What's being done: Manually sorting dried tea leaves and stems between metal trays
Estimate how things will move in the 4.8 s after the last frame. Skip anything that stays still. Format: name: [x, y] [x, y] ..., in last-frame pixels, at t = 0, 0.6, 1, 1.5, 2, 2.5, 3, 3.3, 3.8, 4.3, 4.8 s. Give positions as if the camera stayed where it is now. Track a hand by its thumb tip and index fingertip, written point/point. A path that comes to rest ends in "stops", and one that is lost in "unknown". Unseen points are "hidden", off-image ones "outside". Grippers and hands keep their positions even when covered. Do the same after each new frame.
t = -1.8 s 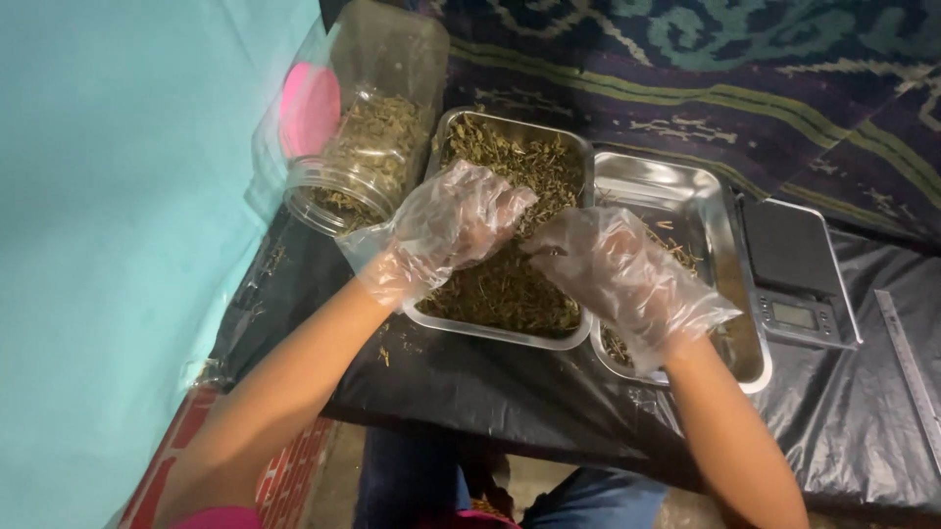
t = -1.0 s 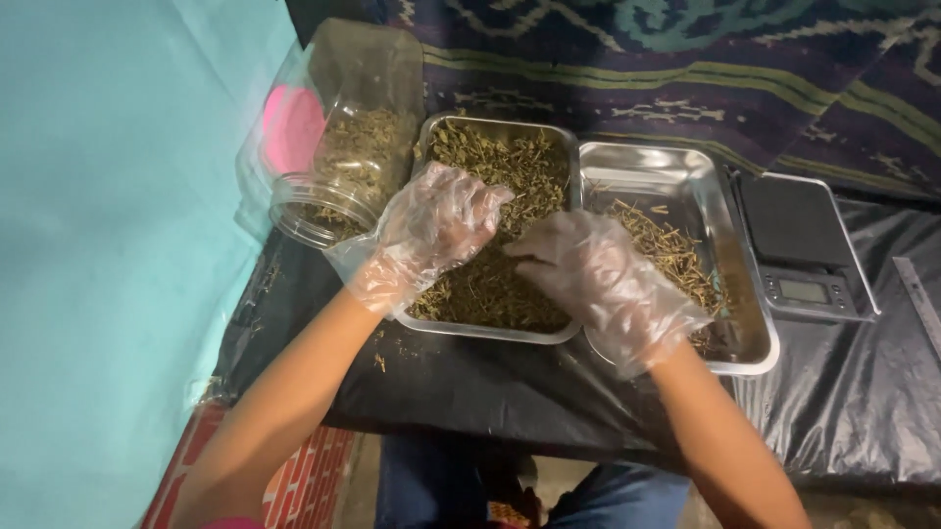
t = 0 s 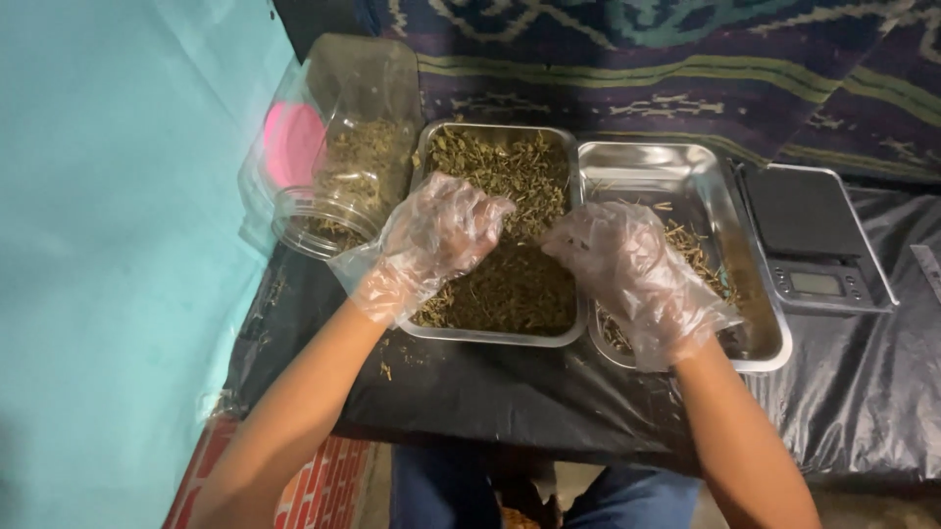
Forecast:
left hand: [494, 219]/[482, 229] [481, 209]/[491, 221] [490, 212]/[467, 238] [494, 216]/[472, 237] [516, 237]/[495, 243] [533, 257]/[515, 252] [534, 239]/[504, 248] [503, 257]/[480, 267] [348, 238]/[332, 237] [490, 211]/[484, 202] [470, 215]/[478, 188]
right hand: [543, 234]/[554, 237] [645, 242]/[642, 238] [533, 263]/[534, 252] [546, 245]/[545, 245] [551, 237]/[548, 244] [556, 238]/[548, 244] [552, 241]/[548, 243] [543, 242]/[550, 242] [561, 234]/[566, 234] [558, 249]/[557, 236] [514, 260]/[513, 248]

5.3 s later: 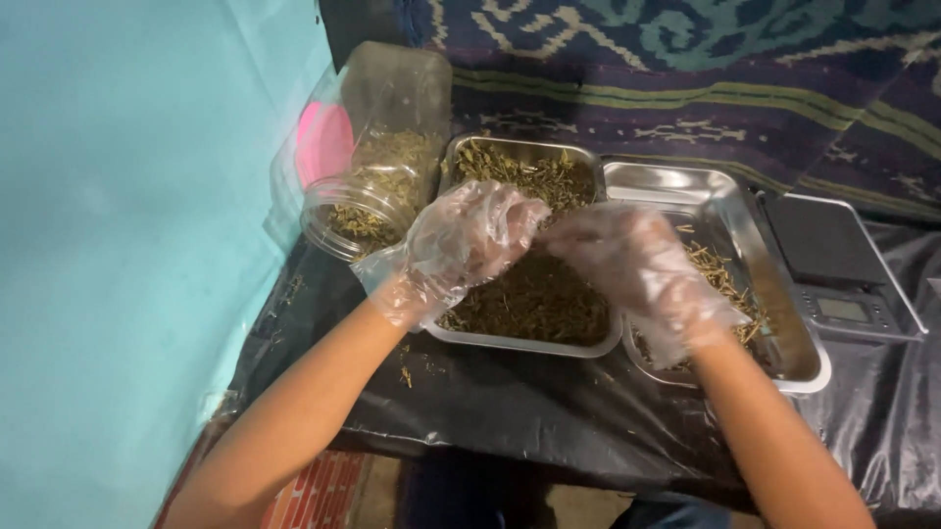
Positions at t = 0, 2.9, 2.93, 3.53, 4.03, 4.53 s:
left hand: [526, 222]/[510, 223] [536, 240]/[536, 231] [540, 238]/[526, 240] [512, 235]/[546, 234] [536, 244]/[546, 233] [544, 272]/[551, 257]
right hand: [556, 255]/[544, 253] [638, 267]/[602, 259] [634, 274]/[605, 265] [640, 260]/[633, 251] [575, 278]/[579, 276] [581, 265]/[582, 266]

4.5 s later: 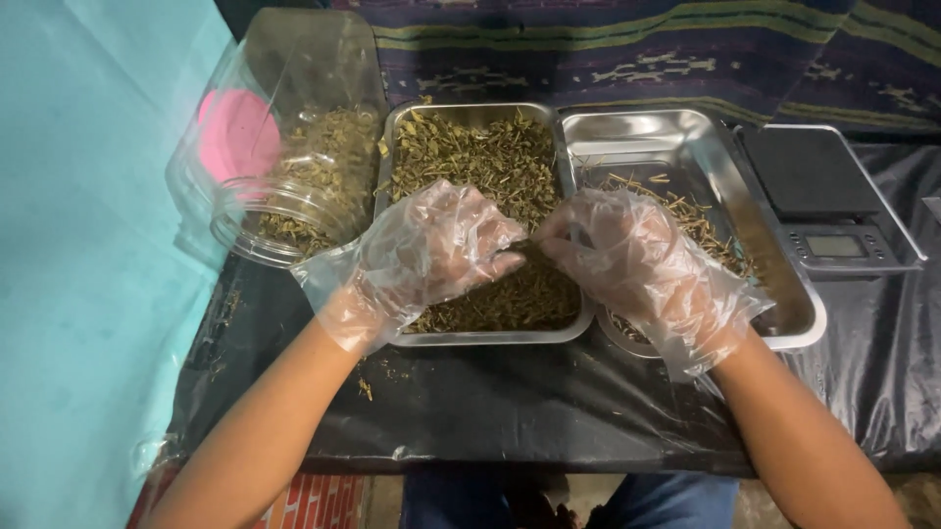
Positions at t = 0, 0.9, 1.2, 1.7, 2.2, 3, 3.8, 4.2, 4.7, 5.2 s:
left hand: [507, 248]/[506, 233] [494, 207]/[525, 210] [494, 211]/[504, 185] [472, 215]/[507, 215] [482, 206]/[502, 196] [474, 189]/[479, 186] [444, 188]/[459, 185] [451, 179]/[459, 175] [473, 188]/[485, 193] [499, 227]/[483, 216]
right hand: [546, 234]/[548, 235] [620, 203]/[603, 200] [593, 221]/[590, 216] [549, 241]/[548, 242] [730, 212]/[668, 194] [488, 279]/[481, 221] [541, 202]/[552, 205] [494, 250]/[494, 239] [519, 231]/[524, 235] [565, 192]/[547, 166]

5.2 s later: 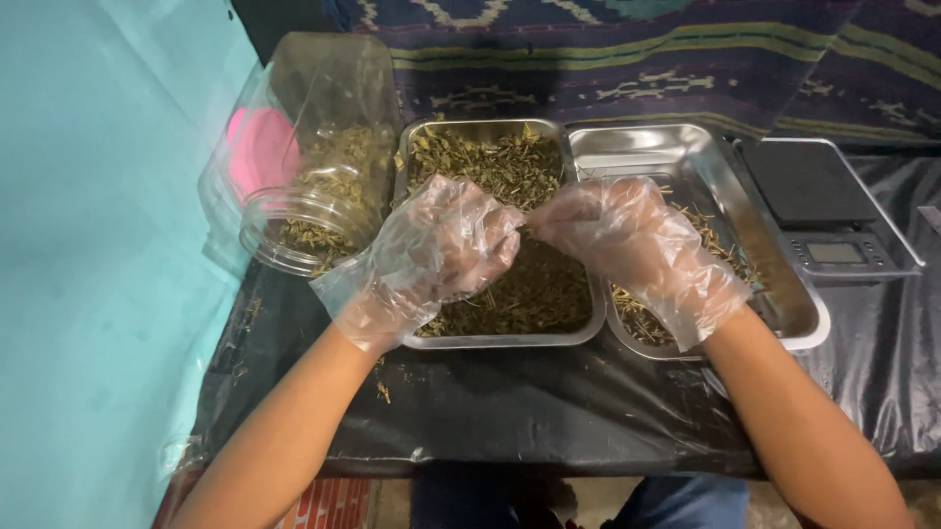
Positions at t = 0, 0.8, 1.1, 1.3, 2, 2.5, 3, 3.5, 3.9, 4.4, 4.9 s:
left hand: [511, 237]/[495, 226] [505, 211]/[485, 221] [496, 212]/[483, 217] [489, 206]/[477, 221] [484, 207]/[479, 216] [488, 200]/[477, 214] [492, 203]/[480, 217] [496, 207]/[484, 220] [519, 244]/[502, 246] [499, 241]/[500, 243] [521, 246]/[497, 225]
right hand: [573, 204]/[556, 180] [504, 294]/[502, 293] [503, 291]/[506, 289] [502, 280]/[508, 277] [584, 234]/[572, 217] [529, 229]/[527, 223] [546, 238]/[538, 238] [542, 273]/[551, 270] [557, 241]/[552, 252] [557, 250]/[548, 245] [546, 249]/[539, 239]

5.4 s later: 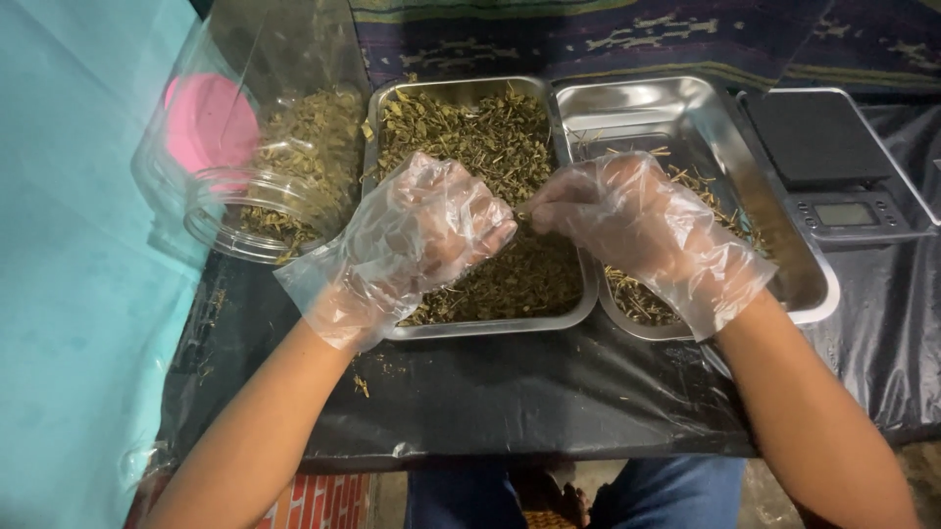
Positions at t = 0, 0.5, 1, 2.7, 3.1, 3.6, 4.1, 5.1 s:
left hand: [491, 220]/[494, 207] [488, 201]/[476, 224] [498, 212]/[487, 220] [500, 200]/[483, 195] [500, 207]/[489, 185] [495, 226]/[495, 187] [492, 190]/[477, 193] [459, 164]/[456, 163]
right hand: [538, 203]/[536, 218] [537, 221]/[543, 223] [540, 257]/[538, 250] [573, 212]/[565, 210] [519, 268]/[518, 252] [525, 229]/[532, 232] [627, 191]/[643, 220] [562, 175]/[557, 164]

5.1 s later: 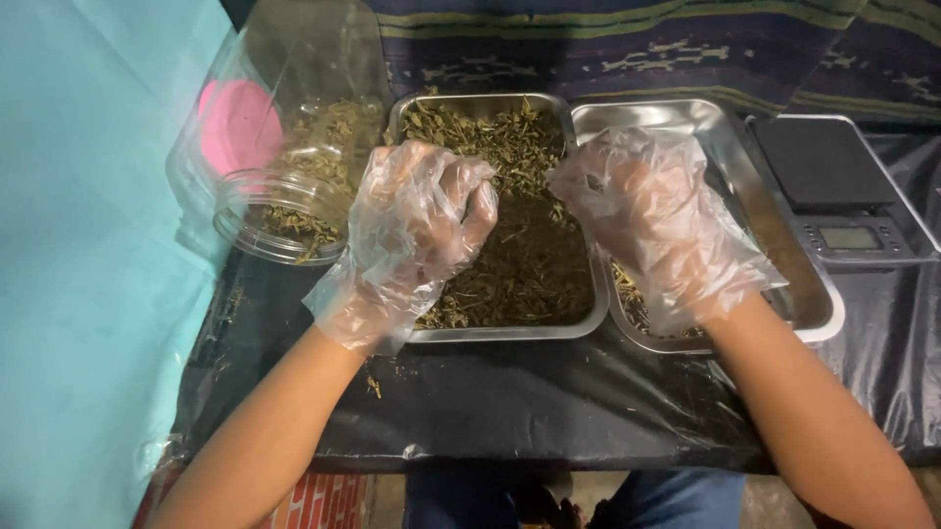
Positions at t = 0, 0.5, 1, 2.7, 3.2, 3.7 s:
left hand: [482, 178]/[477, 177] [489, 189]/[478, 194] [502, 205]/[491, 199] [450, 177]/[461, 155] [477, 163]/[453, 135] [381, 135]/[426, 136]
right hand: [575, 191]/[570, 181] [536, 240]/[544, 236] [526, 228]/[532, 231] [534, 245]/[522, 231] [492, 289]/[472, 248] [518, 236]/[502, 217]

